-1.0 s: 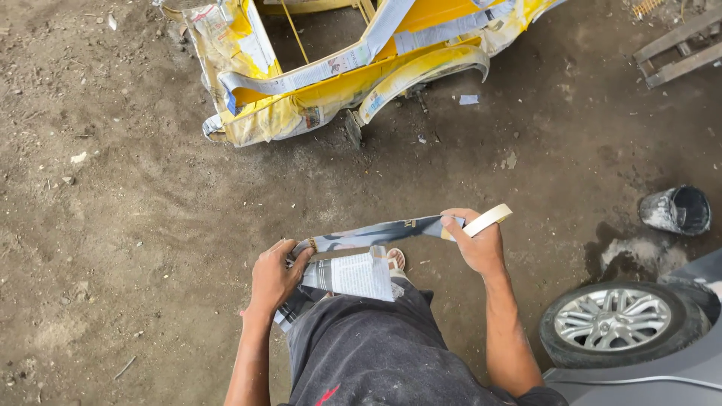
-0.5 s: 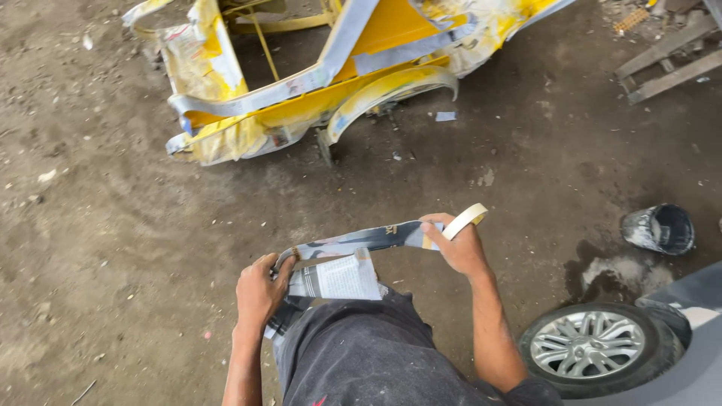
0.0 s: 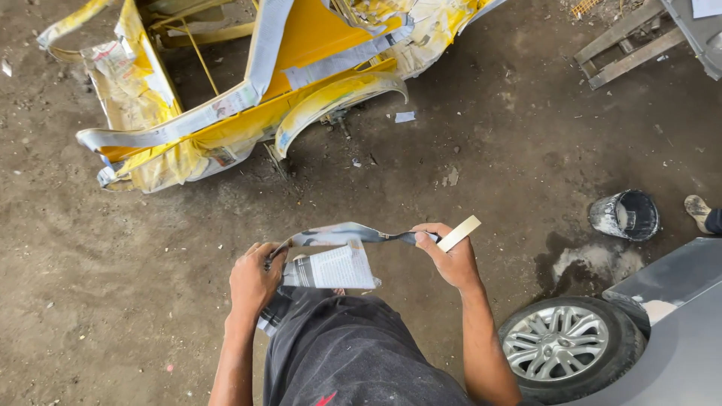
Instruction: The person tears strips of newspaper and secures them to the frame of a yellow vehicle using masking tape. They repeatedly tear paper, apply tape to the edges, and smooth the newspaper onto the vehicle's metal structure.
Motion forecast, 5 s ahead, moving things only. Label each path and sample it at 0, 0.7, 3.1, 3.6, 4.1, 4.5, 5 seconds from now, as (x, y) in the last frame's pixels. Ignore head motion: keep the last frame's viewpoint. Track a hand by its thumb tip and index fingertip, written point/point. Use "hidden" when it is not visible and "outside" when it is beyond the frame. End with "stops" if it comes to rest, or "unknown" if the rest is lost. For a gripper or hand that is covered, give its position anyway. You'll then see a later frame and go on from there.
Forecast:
roll of masking tape: (458, 233) (499, 99) (410, 57) (403, 44) (405, 46) (419, 42) (542, 2)
narrow dark newspaper strip: (344, 232) (450, 98) hidden hidden (399, 120) (401, 115) (422, 103)
torn newspaper sheet: (333, 270) (456, 149) hidden hidden (441, 122) (442, 118) (467, 117)
small grey scrap piece: hidden hidden hidden hidden hidden (423, 50) (540, 23)
left hand: (284, 253)/(283, 247) (449, 130)/(446, 127) unknown
right hand: (420, 238)/(417, 232) (460, 123)/(456, 122) (409, 69)/(407, 67) (400, 57)/(403, 51) (407, 52)/(407, 51) (425, 52)/(425, 45) (546, 23)/(548, 13)

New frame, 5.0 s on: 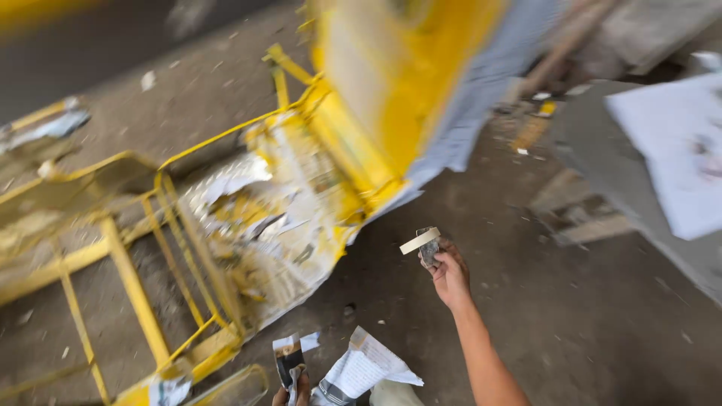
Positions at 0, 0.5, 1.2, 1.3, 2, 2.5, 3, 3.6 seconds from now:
roll of masking tape: (420, 240) (671, 158) (652, 96) stops
narrow dark newspaper strip: (289, 359) (395, 291) (501, 259) (510, 250) (637, 218) (629, 168) (570, 229) outside
torn newspaper sheet: (361, 369) (461, 319) (583, 275) (591, 267) (715, 266) (685, 287) (500, 348) outside
small grey scrap piece: (430, 254) (663, 176) (651, 129) (660, 131) (704, 249) (663, 195) (616, 262) hidden
left hand: (304, 374)/(295, 371) (410, 310)/(392, 315) (521, 271)/(504, 284) (532, 263)/(514, 277) (649, 243)/(625, 230) (669, 287)/(595, 279) (524, 373)/(486, 368) outside
right hand: (437, 255)/(439, 239) (669, 178)/(672, 163) (658, 123)/(656, 125) (659, 130)/(654, 130) (664, 239)/(622, 215) (633, 174)/(630, 182) (579, 235)/(574, 242) outside

